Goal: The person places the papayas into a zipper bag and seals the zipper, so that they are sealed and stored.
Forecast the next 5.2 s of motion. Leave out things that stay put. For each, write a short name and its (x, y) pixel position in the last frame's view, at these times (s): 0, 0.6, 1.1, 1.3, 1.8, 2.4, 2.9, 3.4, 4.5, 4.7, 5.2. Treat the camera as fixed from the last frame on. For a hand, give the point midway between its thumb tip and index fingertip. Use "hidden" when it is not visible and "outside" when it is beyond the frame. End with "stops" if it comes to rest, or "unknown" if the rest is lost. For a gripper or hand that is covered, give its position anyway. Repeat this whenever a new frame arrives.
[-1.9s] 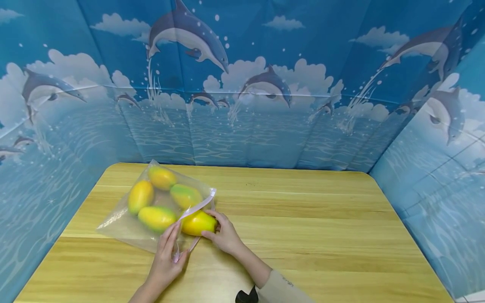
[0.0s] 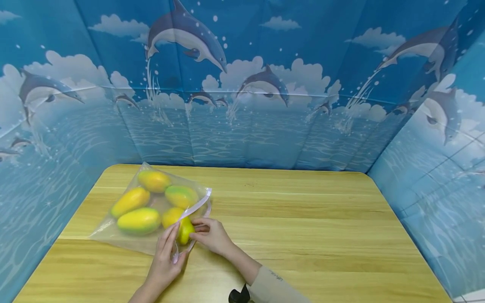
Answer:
left hand: (188, 237) (188, 237) (188, 238) (188, 238) (189, 238) (190, 239) (191, 240) (195, 240) (204, 181) (208, 180) (220, 184)
right hand: (198, 228) (193, 228) (192, 227) (192, 227) (212, 209) (217, 193) (217, 193) (218, 191) (221, 190) stops

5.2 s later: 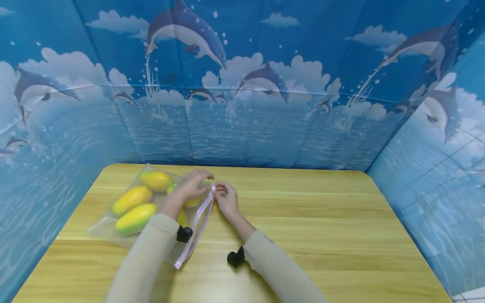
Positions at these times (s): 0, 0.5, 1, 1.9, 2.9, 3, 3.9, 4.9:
left hand: (219, 182) (220, 185) (219, 185) (217, 182) (215, 179) (215, 179) (213, 174) (212, 171)
right hand: (221, 188) (222, 188) (221, 187) (218, 192) (214, 208) (214, 209) (210, 224) (208, 243)

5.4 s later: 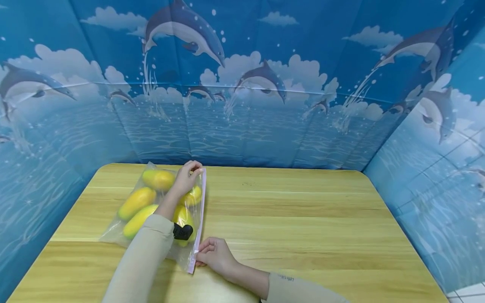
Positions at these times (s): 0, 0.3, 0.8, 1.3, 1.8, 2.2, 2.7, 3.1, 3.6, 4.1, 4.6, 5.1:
clear zipper bag: (161, 213) (160, 213) (161, 213) (161, 213) (161, 213) (161, 214) (161, 215) (162, 215) (163, 214) (166, 216) (193, 216) (221, 223)
yellow-green papaya: (183, 221) (183, 221) (183, 221) (183, 221) (183, 221) (183, 221) (183, 221) (183, 221) (183, 227) (189, 227) (219, 228) (249, 233)
yellow-green papaya: (139, 221) (139, 221) (139, 221) (139, 221) (139, 221) (139, 221) (139, 221) (139, 221) (144, 226) (148, 230) (179, 236) (213, 241)
yellow-green papaya: (137, 203) (137, 203) (137, 203) (137, 203) (137, 203) (137, 203) (137, 203) (137, 203) (137, 206) (140, 208) (167, 215) (195, 221)
yellow-green papaya: (158, 179) (158, 179) (158, 179) (158, 179) (158, 179) (158, 179) (158, 179) (158, 179) (159, 182) (160, 183) (177, 188) (202, 194)
yellow-green papaya: (192, 195) (192, 195) (192, 195) (192, 195) (192, 195) (192, 195) (192, 195) (192, 195) (187, 196) (189, 196) (210, 197) (237, 201)
left hand: (210, 169) (209, 169) (210, 169) (210, 169) (211, 170) (196, 162) (142, 180) (136, 195) (140, 201) (142, 203) (165, 211) (195, 219)
right hand: (203, 255) (201, 263) (205, 261) (215, 210) (211, 206) (212, 208) (213, 208) (213, 208) (215, 206) (216, 206) (241, 205) (269, 210)

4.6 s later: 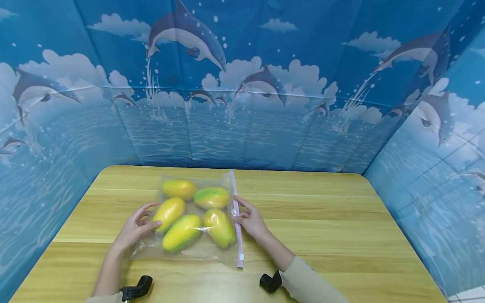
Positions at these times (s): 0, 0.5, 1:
clear zipper bag: (194, 218) (222, 225) (241, 230)
yellow-green papaya: (220, 228) (250, 234) (270, 240)
yellow-green papaya: (182, 233) (214, 240) (235, 247)
yellow-green papaya: (169, 215) (197, 221) (216, 228)
yellow-green papaya: (179, 189) (203, 195) (220, 199)
yellow-green papaya: (211, 198) (238, 203) (256, 208)
left hand: (167, 212) (196, 221) (216, 227)
right hand: (241, 207) (269, 212) (290, 218)

